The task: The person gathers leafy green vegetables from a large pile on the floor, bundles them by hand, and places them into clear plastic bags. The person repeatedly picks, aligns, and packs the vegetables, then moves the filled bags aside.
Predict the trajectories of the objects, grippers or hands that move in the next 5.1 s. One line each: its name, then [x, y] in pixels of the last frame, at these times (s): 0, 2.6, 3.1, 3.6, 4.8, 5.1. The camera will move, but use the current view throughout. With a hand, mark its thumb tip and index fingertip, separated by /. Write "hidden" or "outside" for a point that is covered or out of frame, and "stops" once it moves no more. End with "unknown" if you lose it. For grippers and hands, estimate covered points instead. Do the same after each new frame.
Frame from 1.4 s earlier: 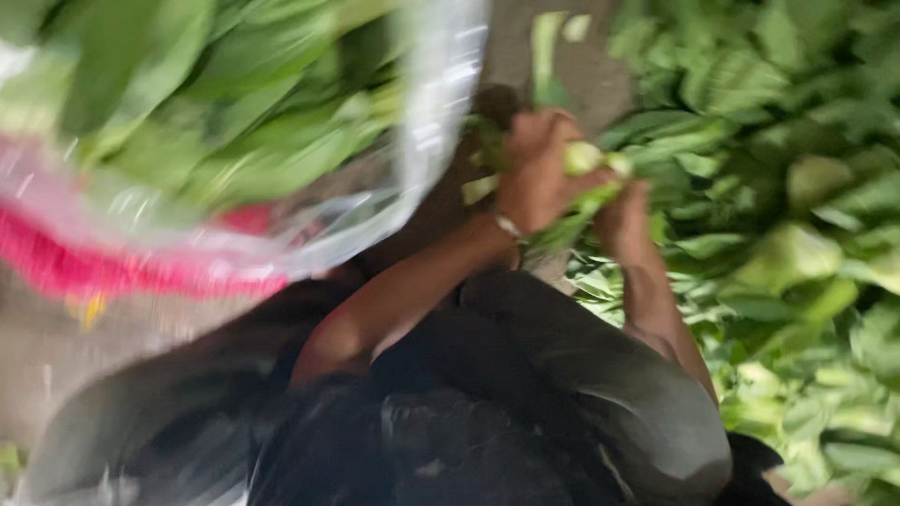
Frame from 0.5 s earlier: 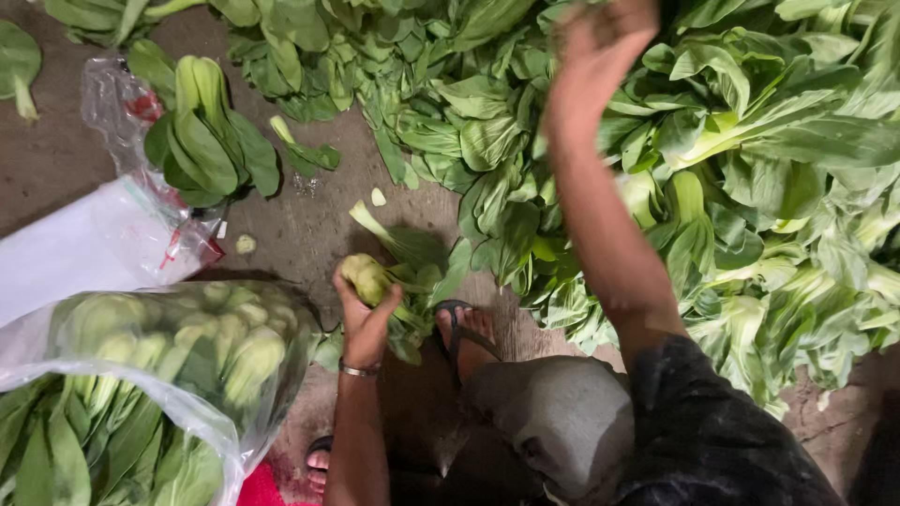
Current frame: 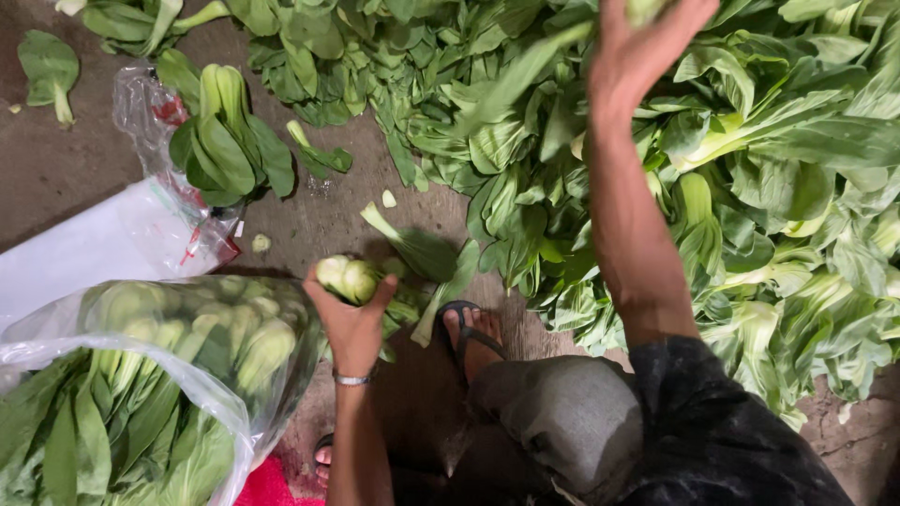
clear plastic bag of bok choy: [148, 394] [148, 394] [148, 394] [148, 394] [167, 405] [158, 404]
bunch of bok choy: [352, 281] [356, 286] [361, 279] [406, 283] [219, 382] [204, 375]
left hand: [393, 277]/[334, 257] [408, 300]/[290, 272] [414, 293]/[275, 275] [331, 314]/[364, 245] [322, 406]/[142, 380] [307, 378]/[175, 331]
right hand: outside outside [407, 296]/[407, 250] [427, 265]/[430, 213] [263, 318]/[222, 289] [248, 342]/[198, 312]

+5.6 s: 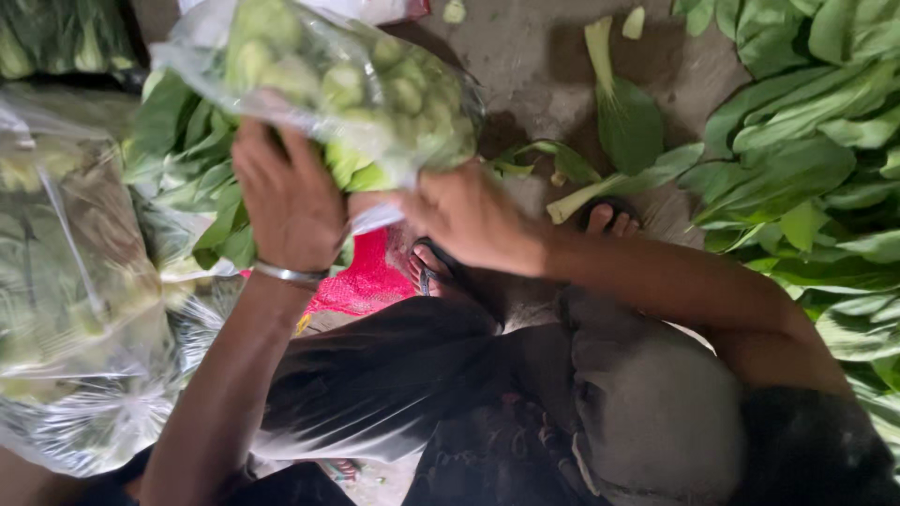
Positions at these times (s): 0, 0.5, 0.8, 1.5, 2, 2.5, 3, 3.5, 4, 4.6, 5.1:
clear plastic bag of bok choy: [330, 105] [324, 137] [352, 145] [355, 150] [343, 137] [348, 137] [340, 115] [296, 160] [305, 146] [306, 141] [286, 133]
bunch of bok choy: [309, 119] [296, 149] [316, 150] [333, 157] [317, 157] [325, 137] [300, 142] hidden hidden hidden hidden
left hand: [377, 169]/[276, 94] [327, 192]/[235, 148] [389, 266]/[295, 195] [391, 249]/[315, 136] [314, 195]/[261, 133] [353, 183]/[274, 69] [206, 146]/[84, 32] [241, 204]/[198, 155] [226, 201]/[198, 160] [201, 150]/[221, 119] [207, 124]/[239, 101]
right hand: [391, 197]/[426, 216] [372, 304]/[411, 302] [376, 314]/[392, 310] [374, 331]/[388, 315] [371, 332]/[379, 316] [362, 379]/[376, 363] [573, 102]/[555, 74] [417, 58]/[417, 6] [404, 4]/outside [393, 6]/outside [424, 51]/outside

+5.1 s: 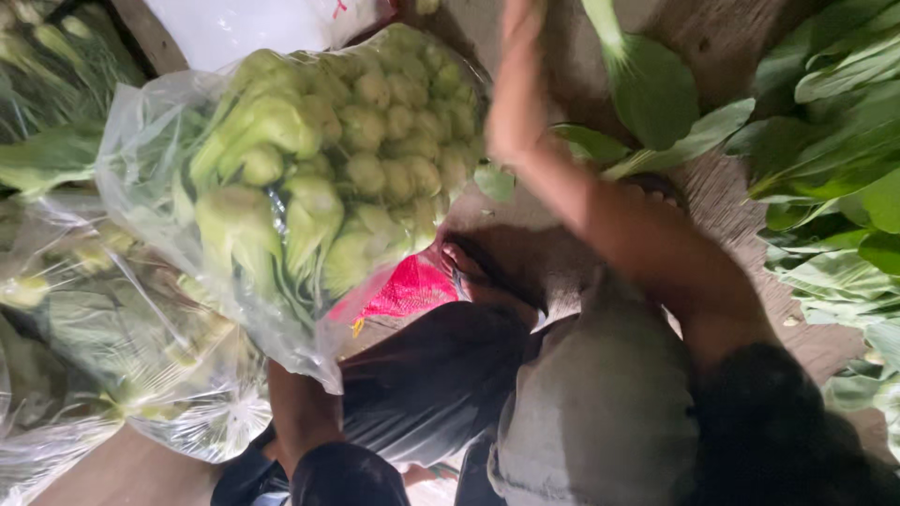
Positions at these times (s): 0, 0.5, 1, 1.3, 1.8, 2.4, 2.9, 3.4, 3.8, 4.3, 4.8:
clear plastic bag of bok choy: [288, 183] [294, 179] [318, 177] [310, 181] [316, 176] [317, 180] [318, 172] [334, 220] [339, 190] [332, 201] [352, 161]
left hand: [216, 197]/[243, 159] [214, 181]/[247, 149] [30, 244]/[62, 206] [314, 209]/[256, 166] [346, 189]/[331, 137] [298, 189]/[272, 187] [267, 185]/[259, 184] [234, 181]/[206, 160] [264, 209]/[248, 153] [265, 193]/[247, 147] [278, 212]/[273, 169]
right hand: [379, 98]/[353, 17] [397, 120]/[358, 47] [442, 44]/outside [395, 74]/[368, 24] [399, 73]/[367, 17] [335, 35]/outside [334, 6]/outside [223, 208]/[280, 92] [145, 93]/[183, 86] [139, 100]/[189, 98] [117, 282]/[173, 278]

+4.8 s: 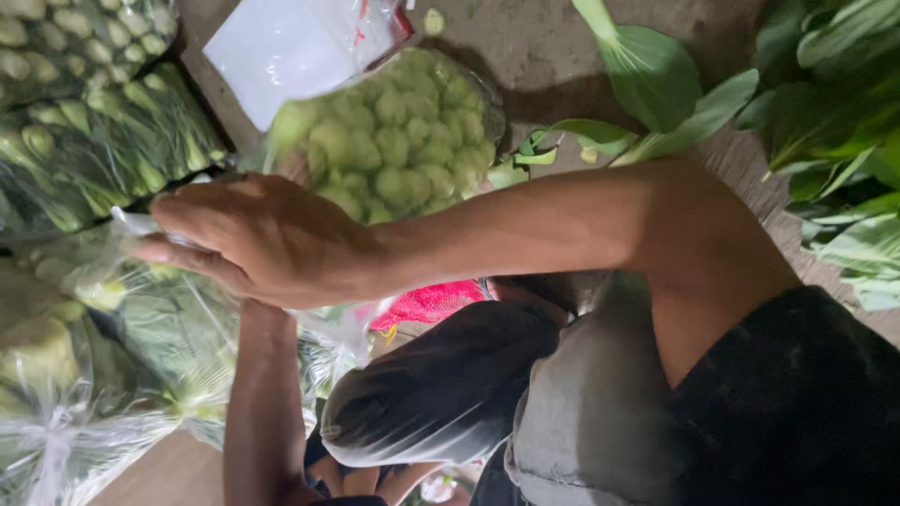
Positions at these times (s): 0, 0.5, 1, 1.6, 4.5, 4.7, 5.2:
clear plastic bag of bok choy: [373, 162] [356, 150] [321, 158] [327, 161] [350, 54] [370, 87] [327, 131]
left hand: [309, 209]/[304, 172] [261, 191]/[245, 161] [329, 217]/[296, 176] [348, 224]/[285, 165] unknown
right hand: [173, 258]/[218, 258] [191, 275]/[210, 260] [311, 304]/[374, 215] [329, 268]/[323, 264] [294, 192]/[307, 149] [281, 189]/[288, 126] [172, 201]/[124, 134]

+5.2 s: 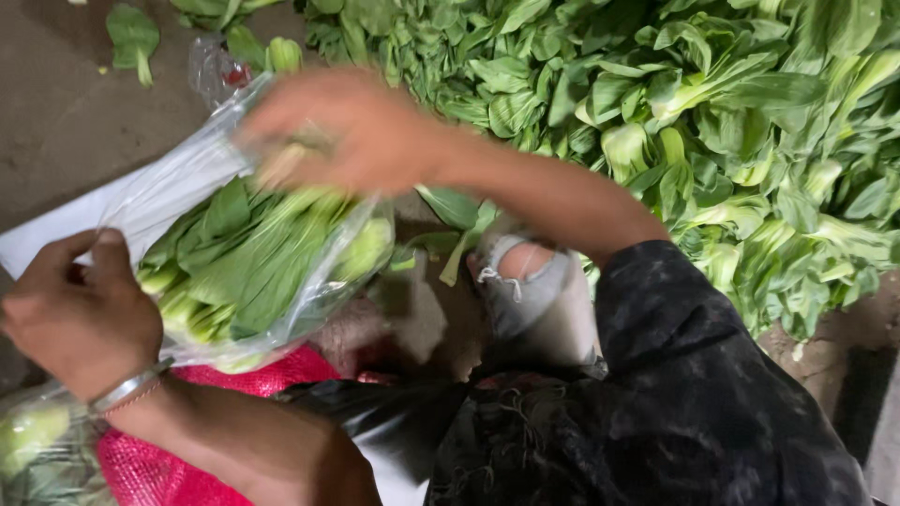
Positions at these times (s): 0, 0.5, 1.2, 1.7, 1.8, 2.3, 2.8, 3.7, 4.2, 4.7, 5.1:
clear plastic bag of bok choy: [253, 246] [264, 213] stops
bunch of bok choy: hidden hidden [409, 199] [404, 174] [398, 159] [382, 162] [383, 170] [418, 173] [404, 170] [474, 126] [533, 86]
left hand: [110, 262]/[102, 247] [287, 197]/[295, 205] [411, 182]/[402, 178] [430, 175]/[398, 157] [422, 159]/[392, 140] [426, 174]/[435, 155] [429, 173]/[406, 169] [443, 191]/[404, 161] [444, 177]/[423, 161] [489, 140]/[430, 116] [562, 119]/[468, 111]

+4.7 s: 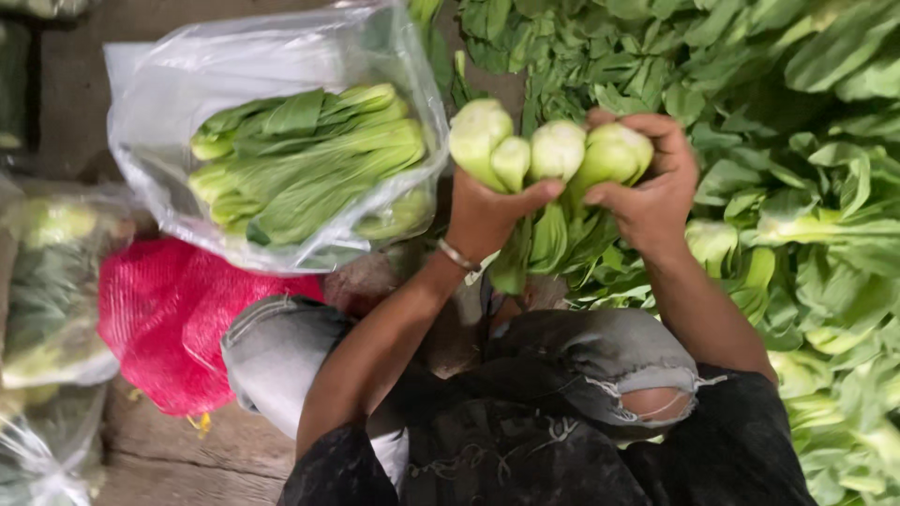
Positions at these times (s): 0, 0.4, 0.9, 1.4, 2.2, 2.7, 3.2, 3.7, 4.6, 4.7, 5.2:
clear plastic bag of bok choy: [288, 148] [288, 148] [288, 148] [280, 154] [270, 163] [238, 170] [237, 166] [258, 148] [243, 157] [244, 154] [285, 148]
bunch of bok choy: [548, 162] [630, 153] [629, 60] [258, 51] [303, 96] [267, 105] [273, 132] [343, 102] hidden hidden hidden
left hand: [555, 184]/[511, 130] [637, 204]/[549, 145] [641, 213]/[527, 24] unknown
right hand: [593, 191]/[632, 111] [643, 177]/[678, 107] [692, 78]/outside [325, 111]/[227, 19] [341, 141]/[269, 59] [324, 147]/[226, 87] [317, 154]/[218, 98] [328, 69]/[306, 5] [333, 151]/[320, 123] [326, 167]/[316, 147] [343, 209]/[349, 198]

